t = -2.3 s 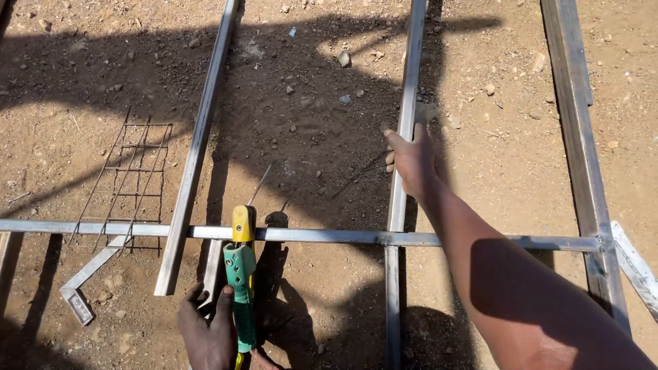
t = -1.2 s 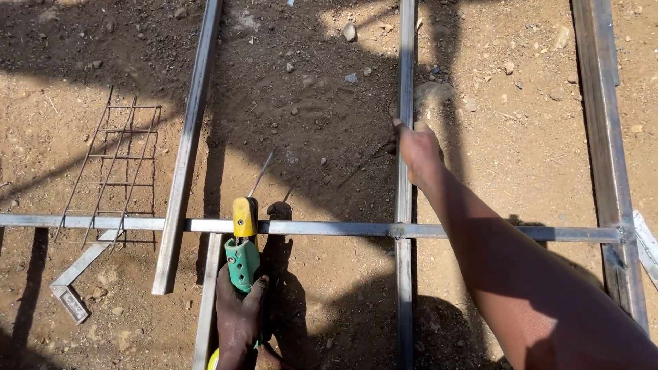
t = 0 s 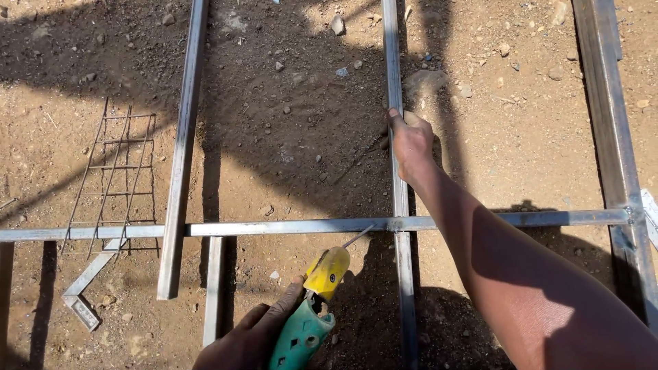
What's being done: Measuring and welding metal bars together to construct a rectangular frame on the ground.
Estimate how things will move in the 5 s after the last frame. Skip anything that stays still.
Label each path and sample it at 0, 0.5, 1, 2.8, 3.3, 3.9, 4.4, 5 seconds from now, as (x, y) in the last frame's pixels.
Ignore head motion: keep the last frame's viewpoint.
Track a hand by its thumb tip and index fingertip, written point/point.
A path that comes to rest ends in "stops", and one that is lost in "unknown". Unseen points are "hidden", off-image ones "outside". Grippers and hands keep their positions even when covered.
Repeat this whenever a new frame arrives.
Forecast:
green and yellow welding electrode holder: (313, 312) (325, 301) (320, 303) hidden hidden (344, 285) (340, 288) (354, 286)
left hand: (288, 346)/(296, 282) (325, 360)/(312, 264) (324, 360)/(309, 267) unknown
right hand: (392, 111)/(386, 113) (384, 111)/(398, 109) (379, 114)/(407, 110) (390, 116)/(394, 117) (383, 116)/(386, 119) (383, 116)/(403, 110) (382, 117)/(411, 113) (383, 116)/(390, 116)

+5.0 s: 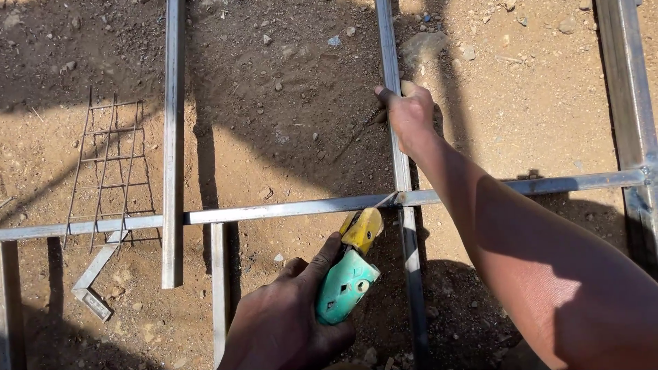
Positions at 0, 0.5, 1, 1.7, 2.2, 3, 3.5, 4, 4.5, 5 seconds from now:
green and yellow welding electrode holder: (350, 269) (351, 268) (352, 268) (353, 268) (348, 267) (353, 267) (345, 266) (345, 267) (363, 264) (371, 260)
left hand: (349, 328)/(335, 232) (352, 328)/(337, 232) (353, 328)/(339, 233) (357, 328)/(339, 233) (349, 327)/(333, 231) (358, 322)/(339, 233) (351, 331)/(328, 233) (352, 329)/(329, 232) (363, 325)/(348, 232) (374, 320)/(355, 228)
right hand: (375, 88)/(382, 88) (378, 88)/(388, 85) (377, 88)/(385, 85) (377, 88)/(388, 84) (376, 89)/(408, 81) (373, 89)/(394, 82) (375, 87)/(406, 83) (375, 88)/(384, 85) stops

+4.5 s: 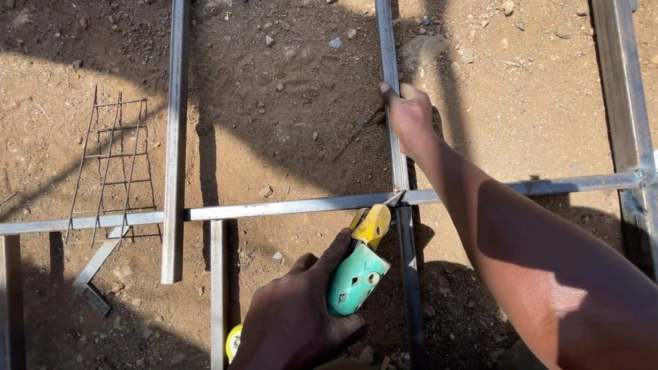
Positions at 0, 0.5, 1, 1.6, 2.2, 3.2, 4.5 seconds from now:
green and yellow welding electrode holder: (361, 263) (369, 260) (376, 254) (374, 255) (376, 255) (329, 258) (307, 285)
left hand: (360, 324)/(347, 232) (371, 319)/(353, 228) (380, 307)/(363, 216) (378, 312)/(360, 217) (377, 310)/(362, 218) (340, 322)/(317, 227) (322, 344)/(282, 259)
right hand: (383, 87)/(381, 85) (383, 88)/(382, 83) (382, 87)/(380, 86) (380, 85)/(381, 84) (381, 88)/(381, 85) (377, 92)/(383, 92) (378, 98)/(399, 78)

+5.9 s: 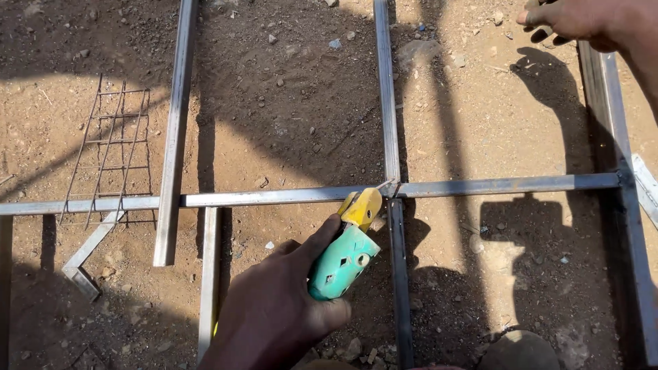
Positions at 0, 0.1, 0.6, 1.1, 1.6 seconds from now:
green and yellow welding electrode holder: (347, 247) (347, 252) (340, 273) (267, 239) (248, 203)
left hand: (348, 310)/(341, 223) (347, 312)/(340, 223) (339, 327)/(332, 246) (282, 267)/(265, 214) (240, 249)/(222, 223)
right hand: (526, 16)/(528, 27) (521, 39)/(523, 47) (506, 43)/(509, 41) (490, 53)/(490, 56) (331, 51)/(319, 46)

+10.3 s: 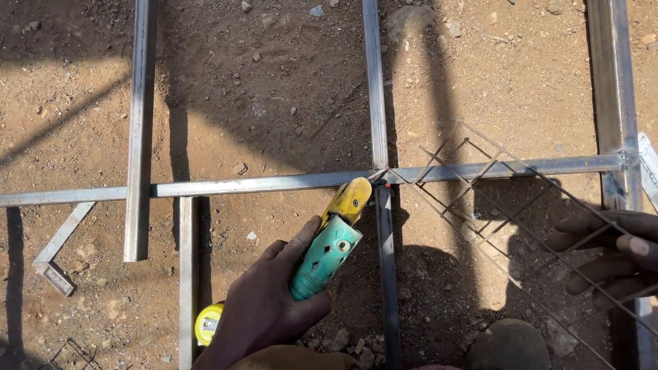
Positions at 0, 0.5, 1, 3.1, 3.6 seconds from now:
wire mesh piece: hidden (520, 225) (529, 242) (503, 222) hidden

